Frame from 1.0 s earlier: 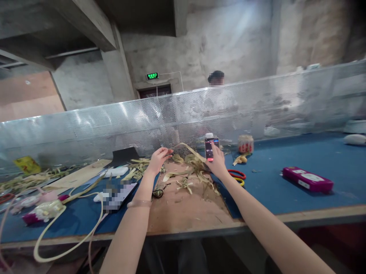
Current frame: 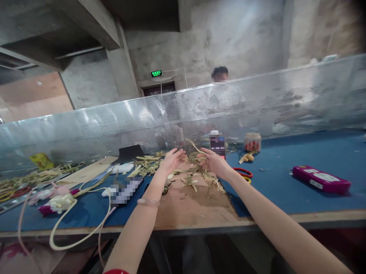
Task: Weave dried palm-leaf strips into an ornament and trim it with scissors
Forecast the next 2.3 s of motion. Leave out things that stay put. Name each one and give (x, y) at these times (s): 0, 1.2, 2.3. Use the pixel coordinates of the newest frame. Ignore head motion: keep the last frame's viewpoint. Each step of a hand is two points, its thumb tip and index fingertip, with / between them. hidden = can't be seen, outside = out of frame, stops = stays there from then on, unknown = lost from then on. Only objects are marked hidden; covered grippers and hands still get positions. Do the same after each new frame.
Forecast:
scissors with red and yellow handles: (240, 174) (227, 175) (210, 159)
dried palm-leaf strip: (194, 146) (179, 153) (180, 154)
left hand: (181, 151)/(181, 149) (180, 150)/(178, 157) (178, 148)/(179, 152)
right hand: (205, 156)/(201, 149) (228, 177)/(232, 174) (207, 164)/(212, 158)

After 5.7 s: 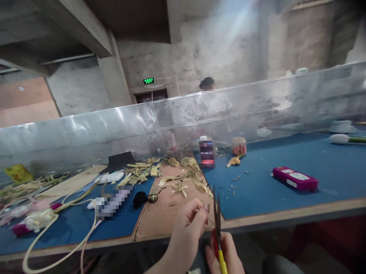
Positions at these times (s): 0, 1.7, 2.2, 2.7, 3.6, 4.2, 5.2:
scissors with red and yellow handles: hidden hidden hidden (251, 229) (227, 228) (233, 231) hidden
dried palm-leaf strip: (206, 207) (190, 221) (204, 236) (179, 226) (180, 218) (185, 217) (195, 224)
left hand: (206, 205)/(203, 223) (177, 182)/(183, 190) (209, 238)/(200, 222) (212, 221)/(208, 230) (218, 195)/(213, 204) (227, 199)/(221, 206) (225, 199)/(223, 206)

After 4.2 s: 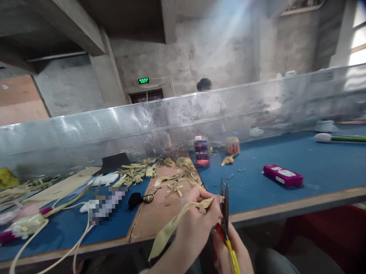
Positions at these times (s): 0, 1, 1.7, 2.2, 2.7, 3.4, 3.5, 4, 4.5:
scissors with red and yellow handles: (225, 227) hidden hidden hidden hidden (243, 191) stops
dried palm-leaf strip: (180, 216) (189, 222) (189, 219) (190, 220) (184, 195) (178, 165) (179, 166) (184, 161) (177, 160)
left hand: (219, 197)/(214, 203) (217, 196)/(216, 203) (218, 197)/(216, 205) (220, 199)/(218, 207) (211, 192)/(209, 199) (189, 179)/(187, 184) (188, 179)/(187, 183) (186, 173)/(185, 175) (181, 163)/(178, 164)

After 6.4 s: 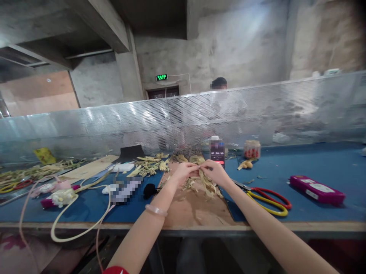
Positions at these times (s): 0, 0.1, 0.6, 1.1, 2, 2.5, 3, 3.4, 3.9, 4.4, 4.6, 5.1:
left hand: (200, 167)/(201, 167) (201, 167)/(201, 167) (200, 167)/(199, 166) (199, 170)/(199, 168) (202, 171)/(198, 168) (200, 172)/(196, 165) (201, 170)/(201, 173) (200, 173)/(201, 172) (200, 172)/(199, 171) (203, 177)/(201, 173) (203, 175)/(201, 173) (202, 171)/(198, 168)

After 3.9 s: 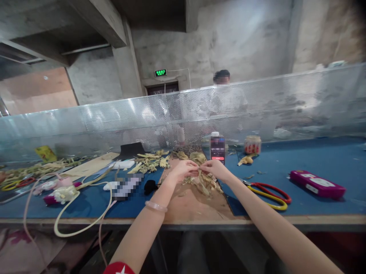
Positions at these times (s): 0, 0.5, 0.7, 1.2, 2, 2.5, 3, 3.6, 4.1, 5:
dried palm-leaf strip: (201, 175) (202, 172) (202, 170) (199, 166) stops
right hand: (199, 168)/(200, 171) (201, 165)/(201, 166) (201, 164)/(202, 165) (201, 163)/(200, 162) (202, 163)/(199, 164) (201, 164)/(200, 164) (200, 165)/(198, 167) (201, 164)/(198, 164) (200, 164)/(197, 166) (204, 161)/(201, 161)

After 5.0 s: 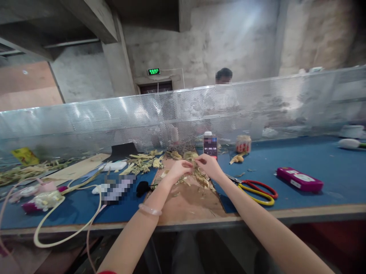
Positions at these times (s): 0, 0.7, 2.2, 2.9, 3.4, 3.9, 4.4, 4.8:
left hand: (195, 171)/(193, 166) (194, 170)/(193, 162) (194, 168)/(192, 164) (193, 165)/(193, 164) stops

